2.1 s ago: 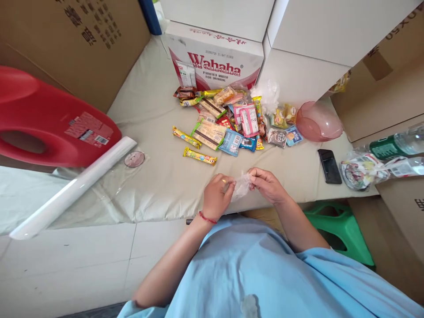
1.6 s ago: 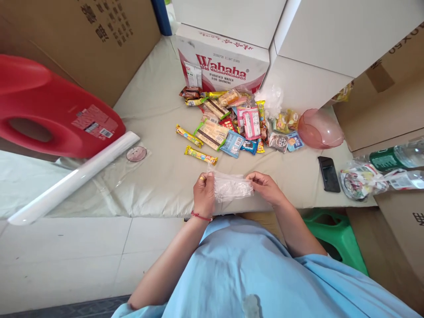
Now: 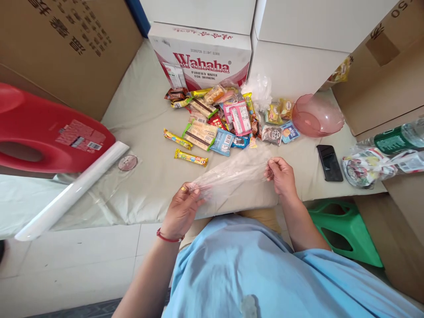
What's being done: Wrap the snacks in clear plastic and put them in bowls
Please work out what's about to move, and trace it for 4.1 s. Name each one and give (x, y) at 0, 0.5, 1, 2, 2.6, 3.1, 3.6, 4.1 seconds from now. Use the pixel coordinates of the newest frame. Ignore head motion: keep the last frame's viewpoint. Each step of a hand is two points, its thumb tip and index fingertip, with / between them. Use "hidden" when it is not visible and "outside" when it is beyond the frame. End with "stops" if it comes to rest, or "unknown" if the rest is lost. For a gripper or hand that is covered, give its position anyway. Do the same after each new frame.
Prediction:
clear plastic wrap sheet: (233, 176) (237, 178) (234, 180) (219, 188) (239, 183) (236, 182) (238, 187) (238, 187)
light blue snack packet: (222, 142) (222, 142) (222, 142) (222, 142) (222, 142) (222, 142) (220, 143) (249, 159)
left hand: (202, 190)/(197, 191) (209, 193)/(206, 190) (242, 180)/(243, 183) unknown
right hand: (269, 160)/(269, 164) (264, 167)/(264, 162) (271, 166)/(270, 156) (253, 167)/(256, 168) (278, 164)/(280, 158) (274, 195)/(266, 189) (223, 142)/(226, 135) (256, 153)/(260, 153)

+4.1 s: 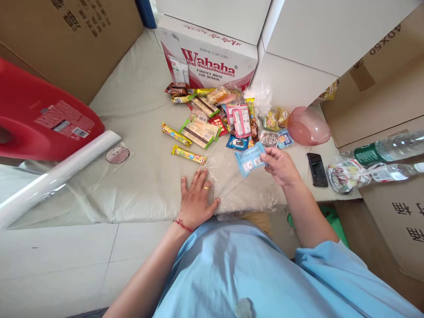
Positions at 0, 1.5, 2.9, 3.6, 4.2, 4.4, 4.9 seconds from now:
clear plastic wrap sheet: (240, 187) (249, 189) (246, 185) (242, 181) (247, 175) (248, 175) (230, 174)
light blue snack packet: (250, 160) (242, 177) (244, 179) (244, 179) (246, 178) (244, 176) (236, 180)
left hand: (217, 198)/(213, 185) (237, 185)/(231, 171) (212, 200)/(226, 196) (209, 182)/(207, 187) (236, 193)/(245, 184) (235, 184)/(239, 175) (207, 172)/(201, 165)
right hand: (258, 155)/(259, 155) (252, 175)/(251, 176) (262, 211)/(260, 194) (262, 170)/(258, 170) (236, 164)/(233, 155) (240, 161)/(240, 160) (245, 189)/(232, 185)

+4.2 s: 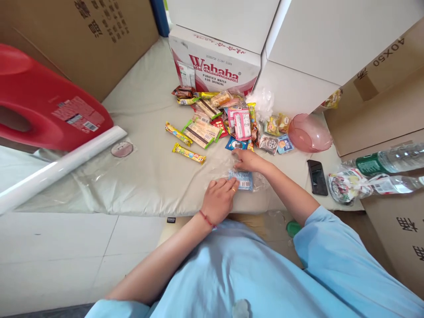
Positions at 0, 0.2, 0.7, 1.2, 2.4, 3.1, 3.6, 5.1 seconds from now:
clear plastic wrap sheet: (242, 177) (243, 177) (225, 176) (233, 180) (233, 172) (300, 141) (296, 130) (297, 126)
light blue snack packet: (242, 180) (241, 179) (233, 182) (233, 181) (232, 172) (300, 141) (296, 130) (297, 126)
brown and white snack packet: (268, 143) (268, 143) (268, 143) (268, 143) (268, 143) (268, 143) (268, 143) (303, 142)
long yellow snack bar: (189, 154) (189, 154) (189, 154) (193, 150) (203, 151) stops
left hand: (231, 194)/(241, 186) (230, 186)/(236, 177) (204, 172)/(199, 165) (223, 175)/(224, 167) (237, 202)/(242, 187) (198, 192)/(203, 185) stops
right hand: (234, 166)/(231, 157) (238, 164)/(237, 162) (241, 191)/(229, 187) (235, 191)/(231, 191) (236, 174)/(234, 176) (307, 143)/(306, 138) (298, 123)/(298, 124) (314, 134)/(312, 134)

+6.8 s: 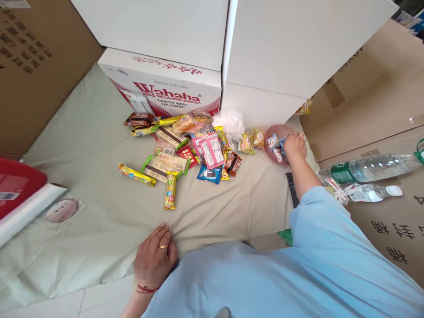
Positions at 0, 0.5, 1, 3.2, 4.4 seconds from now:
yellow cake packet: (246, 143) (246, 143) (245, 140) (277, 153) (277, 153)
yellow cake packet: (258, 139) (258, 139) (258, 139) (254, 142) (304, 131)

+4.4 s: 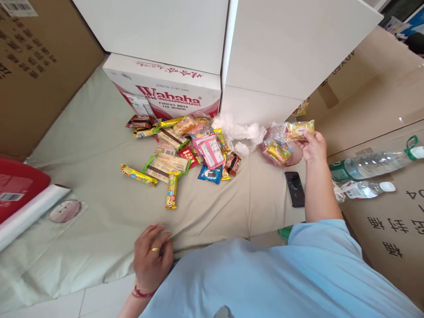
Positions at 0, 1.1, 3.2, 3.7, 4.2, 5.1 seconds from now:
yellow cake packet: (299, 130) (239, 192) (275, 133) (278, 136) stops
clear plastic wrap sheet: (242, 148) (242, 148) (242, 148) (240, 146) (233, 191) (219, 202)
left hand: (165, 239)/(170, 235) (232, 186)/(230, 186) (154, 243)/(153, 237) (154, 244)/(156, 238) (180, 225)/(185, 221) (207, 207)/(209, 207)
right hand: (303, 130)/(308, 131) (246, 190)/(240, 182) (278, 131)/(277, 133) (247, 150)/(245, 146) (235, 197)/(239, 195) (220, 202)/(223, 202)

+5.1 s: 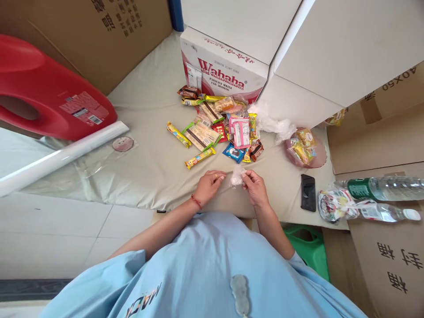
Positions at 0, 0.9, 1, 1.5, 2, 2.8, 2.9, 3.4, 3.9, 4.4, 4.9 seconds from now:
clear plastic wrap sheet: (237, 177) (228, 175) (228, 175) (228, 170) (245, 184) (253, 193) (254, 192) (256, 174) (222, 183) (214, 190) (216, 177)
left hand: (227, 177)/(227, 178) (217, 170)/(214, 172) (217, 170)/(213, 172) (213, 170)/(211, 168) (225, 172)/(227, 174) (247, 180)/(243, 181) (246, 184)/(241, 182) (242, 182)/(240, 186) (207, 167)/(204, 172) (189, 184)/(188, 177) (210, 183)/(212, 175)
right hand: (241, 174)/(241, 177) (250, 174)/(252, 175) (238, 180)/(239, 175) (236, 173)/(238, 177) (244, 182)/(247, 183) (226, 201)/(227, 204) (224, 200)/(226, 203) (244, 178)/(241, 184) (233, 186)/(234, 189) (238, 188)/(242, 188) (246, 190)/(247, 190)

